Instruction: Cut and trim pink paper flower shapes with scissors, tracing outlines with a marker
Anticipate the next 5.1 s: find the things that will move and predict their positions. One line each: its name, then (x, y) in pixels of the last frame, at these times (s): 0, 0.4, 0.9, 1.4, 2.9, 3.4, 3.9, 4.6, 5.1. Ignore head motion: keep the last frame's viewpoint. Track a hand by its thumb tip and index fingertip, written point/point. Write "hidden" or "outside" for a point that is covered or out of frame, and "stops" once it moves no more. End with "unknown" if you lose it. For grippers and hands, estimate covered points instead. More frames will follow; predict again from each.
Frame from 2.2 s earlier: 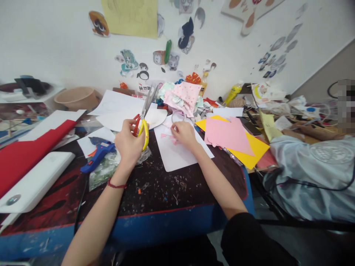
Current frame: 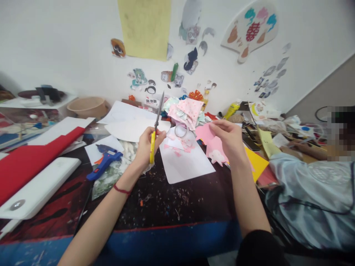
scissors with red and yellow handles: (156, 126) (179, 86) (156, 88) (153, 86) hidden (121, 70) (118, 69) (117, 71) (122, 73)
plain pink paper flower: (205, 133) (199, 104) (177, 97) (173, 94) hidden (154, 79) (152, 79) (151, 81) (154, 85)
pale pink patterned flower cutout: (217, 157) (217, 157) (217, 157) (213, 153) (212, 140) (218, 122) (221, 143) (203, 143) (196, 143)
left hand: (167, 130)/(161, 135) (195, 104)/(182, 101) (171, 100)/(165, 98) (167, 99)/(163, 97) unknown
right hand: (210, 125)/(211, 123) (203, 91)/(202, 91) (215, 160)/(217, 149) (217, 153)/(218, 149) (215, 134)/(214, 134) (225, 120)/(226, 120) (216, 119)/(212, 132) (199, 129)/(199, 137) (191, 131)/(192, 137)

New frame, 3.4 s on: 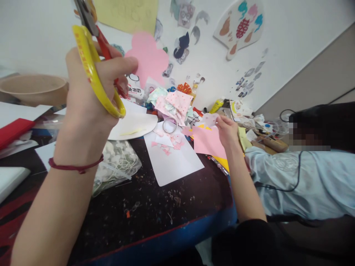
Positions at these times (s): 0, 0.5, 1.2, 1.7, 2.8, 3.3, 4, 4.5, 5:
scissors with red and yellow handles: (92, 33) (86, 29) (83, 34) (93, 39) (87, 38) (105, 42) (153, 70) (138, 70) (126, 64)
plain pink paper flower: (148, 59) (145, 58) (143, 62) (147, 69) (144, 67) (154, 75) (176, 97) (168, 89) (167, 89)
pale pink patterned flower cutout: (209, 120) (215, 144) (196, 142) (189, 143) (165, 166) stops
left hand: (139, 70)/(125, 69) (138, 67)/(122, 68) (135, 70)/(116, 68) (140, 73)/(125, 75) (136, 74)/(116, 77) (146, 77)/(129, 82) (173, 100)/(154, 90) (169, 89)/(156, 93) (149, 70)/(145, 83)
right hand: (217, 119)/(217, 118) (213, 119)/(205, 131) (194, 128)/(191, 136) (184, 130)/(184, 136) (163, 159)/(163, 162) (164, 153)/(160, 155) (186, 101)/(177, 112) (174, 72)/(154, 76) (173, 85)/(173, 90)

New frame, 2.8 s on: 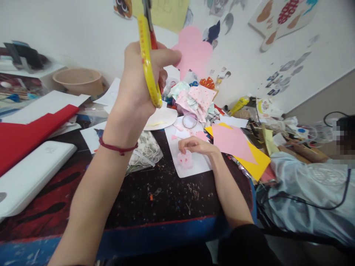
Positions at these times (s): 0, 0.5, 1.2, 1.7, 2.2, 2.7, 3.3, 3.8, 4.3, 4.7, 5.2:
scissors with red and yellow handles: (148, 22) (160, 26) (196, 56) (179, 57) (167, 52) (176, 44) (185, 67) (186, 66) (188, 68) stops
plain pink paper flower: (192, 52) (200, 60) (214, 86) (206, 77) (203, 78) (201, 69) (244, 39) (248, 36) (247, 40) (248, 39) (252, 39)
left hand: (180, 60)/(165, 61) (189, 64)/(174, 68) (211, 89)/(193, 78) (209, 77)/(190, 83) (189, 57)/(180, 72) (207, 65)/(183, 65) (193, 80)/(173, 62) (188, 78)/(174, 65) (189, 78)/(175, 69) (186, 76)/(172, 69) (186, 77)/(173, 70)
right hand: (185, 151)/(185, 154) (186, 146)/(181, 147) (225, 91)/(210, 103) (218, 58)/(193, 64) (212, 73)/(209, 79) (205, 73)/(201, 78) (254, 44)/(239, 54) (253, 44)/(238, 55) (250, 47)/(239, 56) (250, 48)/(240, 55) (251, 48)/(241, 54)

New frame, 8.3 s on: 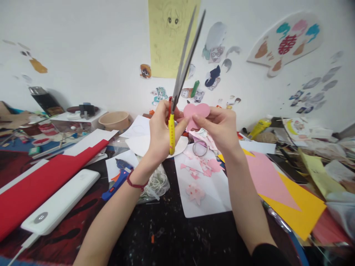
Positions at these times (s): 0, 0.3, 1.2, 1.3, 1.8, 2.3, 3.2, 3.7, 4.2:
scissors with red and yellow handles: (174, 102) (174, 98) (185, 118) (184, 119) (185, 119) (185, 119) (183, 120) stops
plain pink paper flower: (196, 115) (207, 104) (245, 90) (243, 89) (245, 90) (243, 90) (238, 98) (228, 101) (223, 102)
left hand: (194, 118)/(177, 114) (188, 113)/(174, 112) (186, 128)/(178, 120) (187, 129)/(177, 121) (189, 130)/(178, 123) (190, 130)/(177, 123) (189, 131)/(172, 126) (188, 131)/(166, 130) (188, 133)/(166, 130)
right hand: (194, 118)/(192, 117) (207, 107)/(206, 110) (238, 96)/(238, 100) (238, 96)/(237, 100) (239, 94)/(237, 101) (240, 95)/(236, 100) (231, 102)/(227, 105) (225, 109)/(223, 109) (222, 111)/(219, 109)

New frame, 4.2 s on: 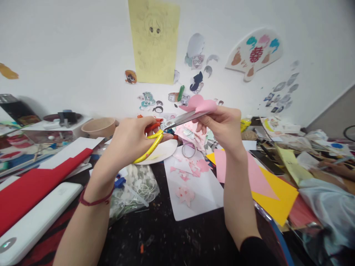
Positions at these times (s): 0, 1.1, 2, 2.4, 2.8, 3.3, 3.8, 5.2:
right hand: (199, 115)/(196, 114) (205, 113)/(203, 118) (206, 112)/(203, 116) (204, 113)/(201, 116) (204, 113)/(201, 117) (205, 113)/(202, 118) (207, 112)/(204, 116) (210, 109)/(209, 110)

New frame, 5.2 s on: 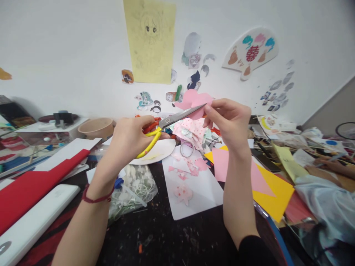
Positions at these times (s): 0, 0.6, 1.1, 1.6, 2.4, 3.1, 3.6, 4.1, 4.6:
scissors with red and yellow handles: (164, 123) (166, 122) (130, 110) (124, 103) (167, 121) (167, 121) (167, 123) stops
plain pink paper flower: (195, 102) (199, 92) (169, 104) (159, 105) (205, 84) (197, 91) (195, 91) (197, 95) (199, 96)
left hand: (169, 132)/(146, 134) (167, 135)/(154, 127) (163, 113)/(150, 116) (157, 112)/(142, 114) (175, 130)/(158, 117) (177, 131)/(159, 121) (175, 131)/(159, 122) (175, 133)/(158, 125) (175, 134)/(159, 130)
right hand: (205, 108)/(205, 109) (208, 99)/(207, 102) (172, 117)/(174, 116) (165, 124)/(166, 124) (199, 107)/(202, 106) (192, 113)/(194, 110) (194, 113)/(196, 112) (197, 115)/(199, 112) (198, 116)/(201, 115)

